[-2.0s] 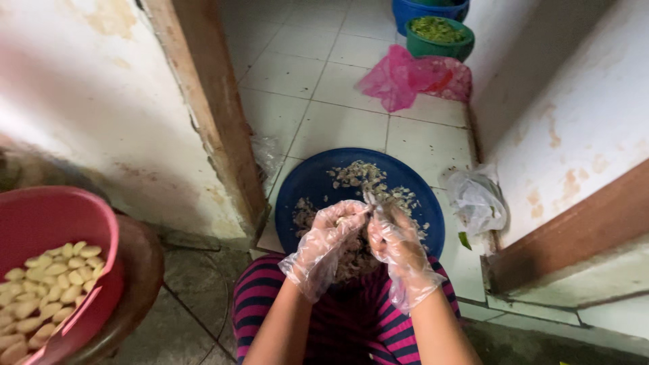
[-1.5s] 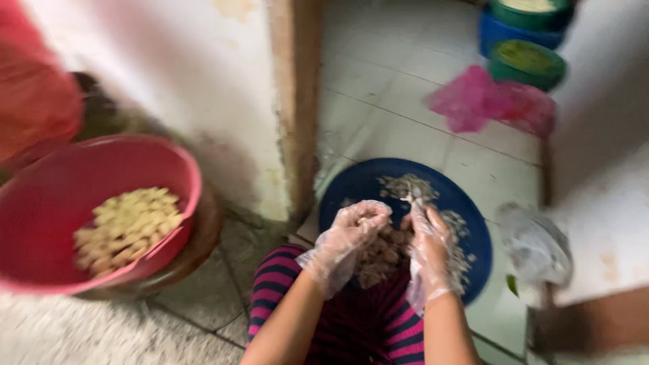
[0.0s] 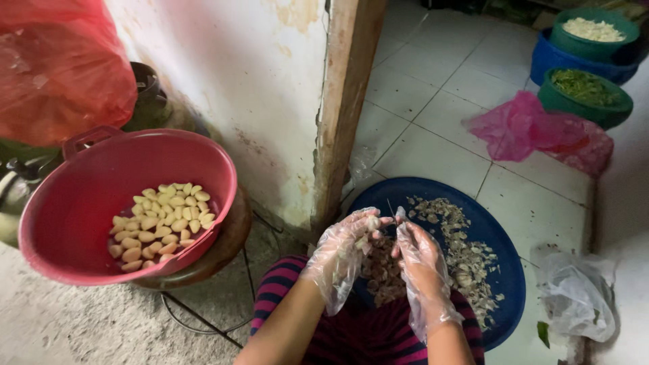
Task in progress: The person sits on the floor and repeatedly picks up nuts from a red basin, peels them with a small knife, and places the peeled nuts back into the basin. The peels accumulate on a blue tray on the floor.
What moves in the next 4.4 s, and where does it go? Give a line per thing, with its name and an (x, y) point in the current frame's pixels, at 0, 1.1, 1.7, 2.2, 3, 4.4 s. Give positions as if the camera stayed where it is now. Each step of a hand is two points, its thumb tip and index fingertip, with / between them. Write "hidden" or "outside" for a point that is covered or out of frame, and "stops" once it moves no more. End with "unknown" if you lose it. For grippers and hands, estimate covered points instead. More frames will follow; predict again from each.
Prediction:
small knife: (392, 214) (371, 253) (376, 254) (391, 255) (414, 271) (397, 267)
handful of garlic cloves: (363, 235) hidden hidden (385, 273) hidden (396, 285)
left hand: (376, 213)/(381, 204) (372, 255)/(380, 250) (383, 264)/(384, 250) (387, 272)/(390, 259) (413, 278)/(417, 276) (417, 283)/(413, 282)
right hand: (400, 231)/(394, 221) (374, 264)/(376, 242) (381, 265)/(383, 249) (394, 265)/(386, 254) (419, 288)/(412, 272) (405, 281)/(409, 279)

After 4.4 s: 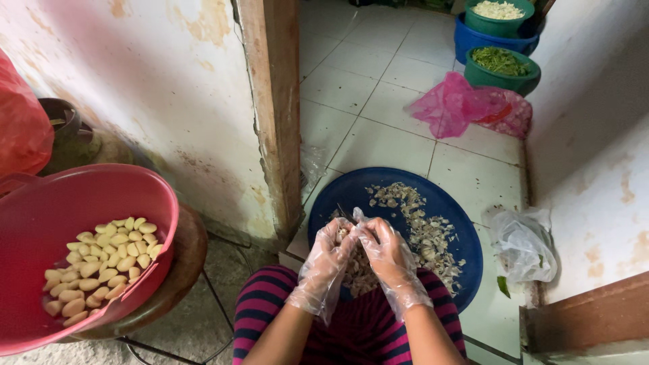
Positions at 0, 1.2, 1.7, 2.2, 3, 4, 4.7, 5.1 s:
small knife: (345, 216) (350, 211) (366, 208) (350, 209) (346, 210) (354, 200) stops
handful of garlic cloves: (343, 232) (340, 223) (340, 219) (339, 215) (332, 221) (341, 212) stops
left hand: (368, 222)/(363, 223) (354, 212)/(363, 211) (360, 212)/(363, 197) (354, 197)/(354, 184) (352, 203)/(351, 192) (358, 208)/(349, 194) (354, 202)/(355, 195) (358, 207)/(359, 203)
right hand: (358, 230)/(363, 227) (358, 223)/(358, 228) (367, 221)/(364, 217) (358, 227)/(355, 206) (351, 229)/(346, 209) (361, 217)/(352, 213) (361, 219)/(353, 209) (364, 217)/(354, 207)

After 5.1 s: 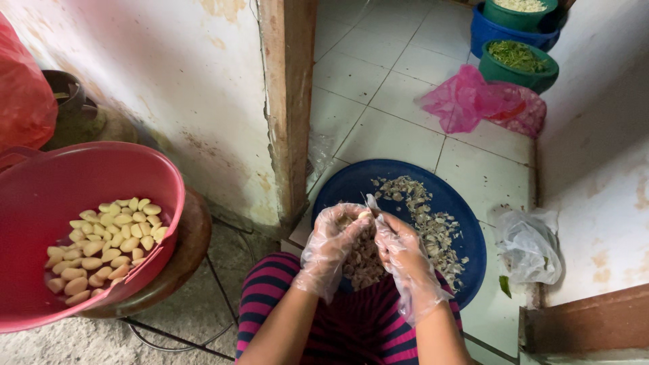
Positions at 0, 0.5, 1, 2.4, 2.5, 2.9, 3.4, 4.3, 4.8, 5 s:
left hand: (373, 214)/(374, 210) (373, 210)/(372, 208) (379, 213)/(379, 211) (369, 189)/(379, 186) (369, 189)/(380, 185) (370, 187)/(379, 185) (369, 199)/(377, 195) (371, 200)/(378, 196) (377, 216)/(370, 196) (371, 219)/(370, 204)

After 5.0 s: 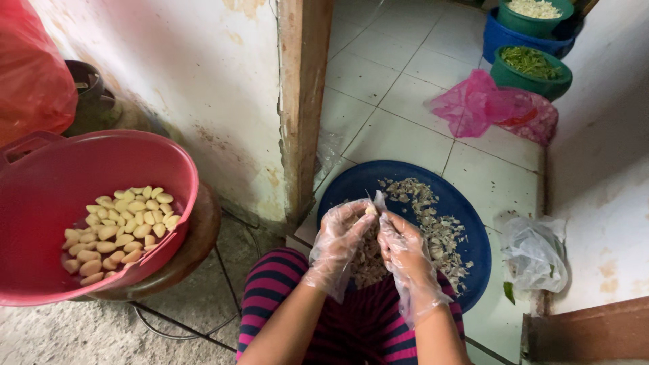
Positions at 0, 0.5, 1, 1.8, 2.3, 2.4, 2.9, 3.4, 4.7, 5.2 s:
small knife: (373, 203) (383, 203) (432, 198) (543, 314) (525, 293) (502, 279) (447, 254) (449, 254) (456, 254) (470, 253)
handful of garlic cloves: (368, 211) (371, 212) (334, 232) outside (504, 305) (502, 297) (455, 268) (446, 269) (468, 286) (451, 274)
left hand: (384, 208)/(383, 196) (378, 200)/(387, 193) (353, 225)/(357, 211) outside/(492, 353) (524, 290)/(514, 277) (512, 280)/(512, 264) (460, 253)/(464, 253) (459, 267)/(456, 246) (467, 287)/(497, 290) (451, 267)/(456, 263)
right hand: (381, 220)/(375, 207) (388, 219)/(378, 213) (435, 198)/(427, 205) (544, 302)/(527, 289) (530, 307)/(509, 288) (504, 293)/(487, 275) (455, 273)/(446, 252) (458, 274)/(448, 248) (460, 262)/(452, 265) (475, 270)/(460, 276)

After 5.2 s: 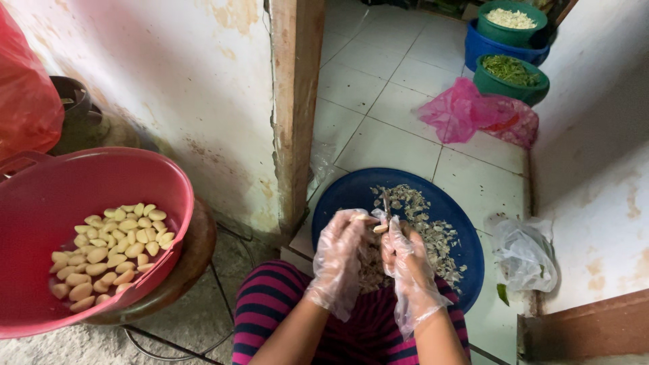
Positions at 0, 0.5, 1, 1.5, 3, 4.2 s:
small knife: (386, 204) (370, 219) (397, 217) (390, 220) (381, 220) (380, 221)
handful of garlic cloves: (364, 220) (373, 238) (388, 236) (385, 237) (383, 224) (377, 225)
left hand: (364, 213)/(369, 210) (381, 227)/(393, 224) (394, 232)/(404, 230) (393, 224)/(401, 226) (400, 210)/(398, 188) (390, 218)/(394, 202)
right hand: (391, 219)/(379, 226) (376, 230)/(378, 232) (404, 230)/(390, 240) (401, 234)/(394, 244) (386, 237)/(382, 217) (382, 234)/(375, 219)

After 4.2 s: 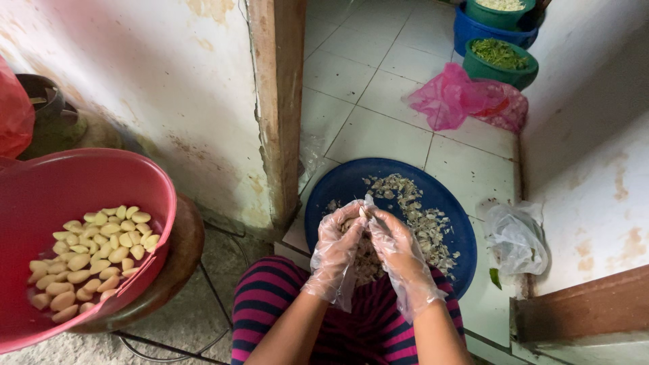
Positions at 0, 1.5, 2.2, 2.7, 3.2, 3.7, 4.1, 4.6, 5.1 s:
small knife: (366, 210) (373, 202) (371, 203) (363, 207) (379, 203) stops
left hand: (374, 207)/(378, 190) (377, 206)/(383, 191) (378, 207)/(385, 192) (375, 202)/(379, 192) (374, 206)/(384, 202) (371, 208)/(382, 208) (370, 212)/(377, 207) (383, 212)/(391, 206) (388, 213)/(385, 198)
right hand: (368, 223)/(360, 209) (377, 217)/(371, 208) (379, 219)/(372, 207) (368, 221)/(367, 205) (382, 218)/(373, 206) (386, 217)/(377, 215) (388, 225)/(382, 210) (386, 223)/(377, 210) (384, 220)/(377, 219)

